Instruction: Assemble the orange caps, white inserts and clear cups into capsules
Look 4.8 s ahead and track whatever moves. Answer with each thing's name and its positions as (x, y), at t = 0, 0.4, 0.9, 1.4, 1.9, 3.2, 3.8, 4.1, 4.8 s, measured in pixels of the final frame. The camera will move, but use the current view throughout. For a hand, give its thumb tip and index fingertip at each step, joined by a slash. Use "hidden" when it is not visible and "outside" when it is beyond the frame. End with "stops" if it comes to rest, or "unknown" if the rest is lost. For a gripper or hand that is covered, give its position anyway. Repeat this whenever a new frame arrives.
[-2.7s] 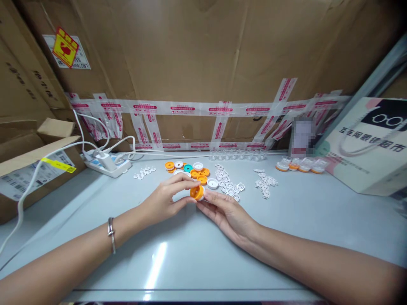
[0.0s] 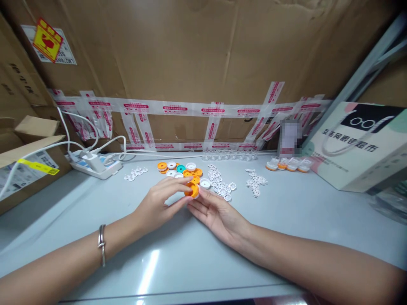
left hand: (188, 197)/(192, 192) (188, 198)/(195, 183) (187, 197)/(193, 182) (186, 192)/(192, 181) (186, 190)/(192, 180) (188, 194)/(192, 183) (188, 195)/(191, 184) stops

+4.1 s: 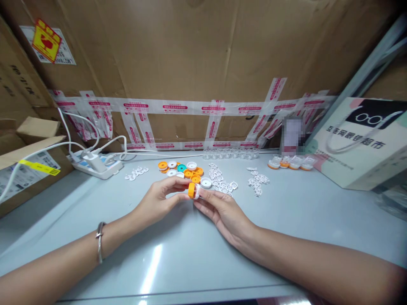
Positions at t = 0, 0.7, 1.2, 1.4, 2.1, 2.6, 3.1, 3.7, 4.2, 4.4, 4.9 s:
left hand: (190, 195)/(193, 184) (189, 197)/(192, 186) (189, 198)/(192, 188) (189, 198)/(191, 188) (188, 199)/(194, 189) (188, 201)/(194, 195) (188, 204)/(194, 197) (190, 198)/(195, 190) stops
right hand: (202, 190)/(199, 189) (202, 189)/(196, 190) (202, 190)/(197, 190) (201, 189)/(196, 190) (200, 191)/(196, 192) (200, 193)/(196, 195) stops

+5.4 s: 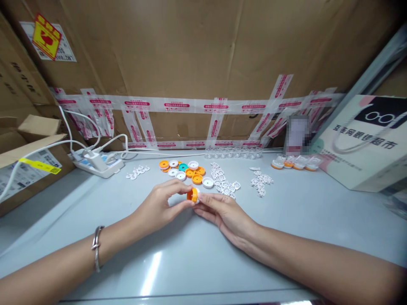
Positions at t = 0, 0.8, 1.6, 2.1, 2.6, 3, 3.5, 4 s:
orange round cap: (193, 195) (193, 193) (193, 195) (195, 198) (195, 200) (197, 193) (195, 193) (201, 179)
white round capsule base: (198, 197) (197, 198) (194, 201) (195, 204) (195, 206) (196, 198) (192, 199) (192, 198)
left hand: (192, 202)/(194, 194) (192, 203)/(199, 188) (190, 205)/(201, 189) (188, 207)/(199, 195) (187, 209)/(201, 198) (196, 203)/(194, 183) stops
right hand: (199, 194)/(196, 197) (200, 191)/(193, 192) (199, 193)/(196, 185) (200, 207)/(194, 191) (204, 207)/(194, 198) (205, 199)/(199, 198) (198, 194)/(197, 189) (207, 176)/(204, 172)

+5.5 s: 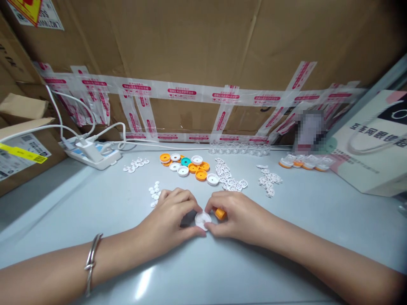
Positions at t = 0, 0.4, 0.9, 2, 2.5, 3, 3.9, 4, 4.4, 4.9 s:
orange round cap: (220, 213) (222, 214) (221, 215) (222, 213) (221, 211) (221, 212) (209, 210) (207, 213) (199, 210) (200, 215)
left hand: (206, 232)/(202, 217) (207, 233)/(207, 216) (200, 221)/(202, 222) (198, 216)/(203, 222) (200, 230)/(201, 220) (198, 229)/(199, 217) (206, 210)/(205, 209) (205, 213)/(200, 212) (193, 213)/(191, 212) (195, 217)/(192, 218)
right hand: (209, 225)/(207, 219) (207, 223)/(207, 219) (205, 231)/(199, 219) (208, 231)/(200, 220) (209, 239)/(198, 210) (208, 234)/(201, 219) (210, 206)/(210, 189) (212, 205)/(209, 190) (217, 241)/(197, 219) (201, 235)/(203, 217)

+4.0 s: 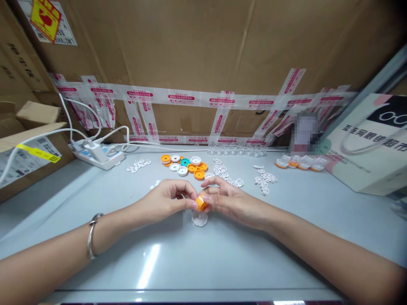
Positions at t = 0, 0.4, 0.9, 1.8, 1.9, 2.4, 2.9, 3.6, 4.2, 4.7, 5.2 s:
orange round cap: (202, 203) (195, 203) (197, 208) (198, 210) (198, 211) (198, 212) (199, 213) (201, 213) (203, 205) (198, 199) (200, 189)
white round capsule base: (200, 218) (200, 218) (199, 214) (200, 217) (200, 218) (199, 220) hidden hidden hidden (198, 204) (201, 194)
left hand: (200, 204)/(196, 203) (190, 205)/(188, 204) (192, 209)/(189, 210) (190, 208)/(191, 212) (190, 209)/(193, 215) (189, 211)/(195, 221) (185, 209)/(196, 221) (194, 223)/(195, 227) (197, 210)/(206, 203) (195, 203)/(206, 195) (196, 199)/(207, 186)
right hand: (205, 195)/(204, 185) (211, 230)/(194, 211) (197, 225)/(200, 210) (197, 226)/(201, 209) (197, 225)/(202, 208) (196, 226)/(202, 210) (201, 225)/(199, 210) (202, 224)/(198, 211) (199, 213)/(199, 205) (198, 210)/(188, 195) (204, 193)/(201, 187)

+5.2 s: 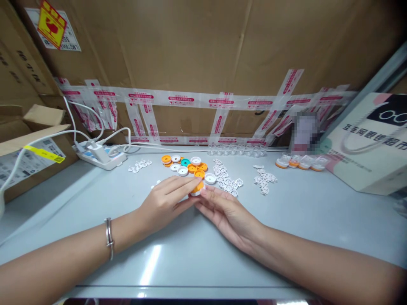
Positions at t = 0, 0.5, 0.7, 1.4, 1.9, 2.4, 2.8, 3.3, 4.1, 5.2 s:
orange round cap: (197, 186) (196, 184) (194, 188) (191, 200) stops
white round capsule base: (199, 191) (202, 185) (200, 187) (191, 206) (190, 208) (189, 210) (189, 210) (189, 210) hidden hidden
small flat white insert: (259, 167) (259, 167) (259, 167) (259, 167) (258, 165) (218, 155) (192, 185) (177, 171) (190, 183) (195, 187)
small white ring insert: hidden hidden hidden hidden hidden hidden hidden hidden (218, 166) (198, 188)
left hand: (194, 197)/(205, 184) (194, 192)/(198, 178) (192, 194)/(201, 181) (191, 206)/(200, 195) (192, 207)/(200, 196) (191, 191)/(196, 168) (194, 198)/(198, 174) (180, 181)/(183, 162) (191, 191)/(200, 174) (196, 197)/(204, 176)
right hand: (202, 191)/(199, 185) (205, 186)/(201, 183) (203, 189)/(199, 187) (202, 197)/(205, 201) (256, 168)/(255, 167) (222, 154)/(222, 156) (196, 182)/(193, 184) (227, 158)/(229, 161) (215, 163)/(219, 166) (200, 181)/(201, 172)

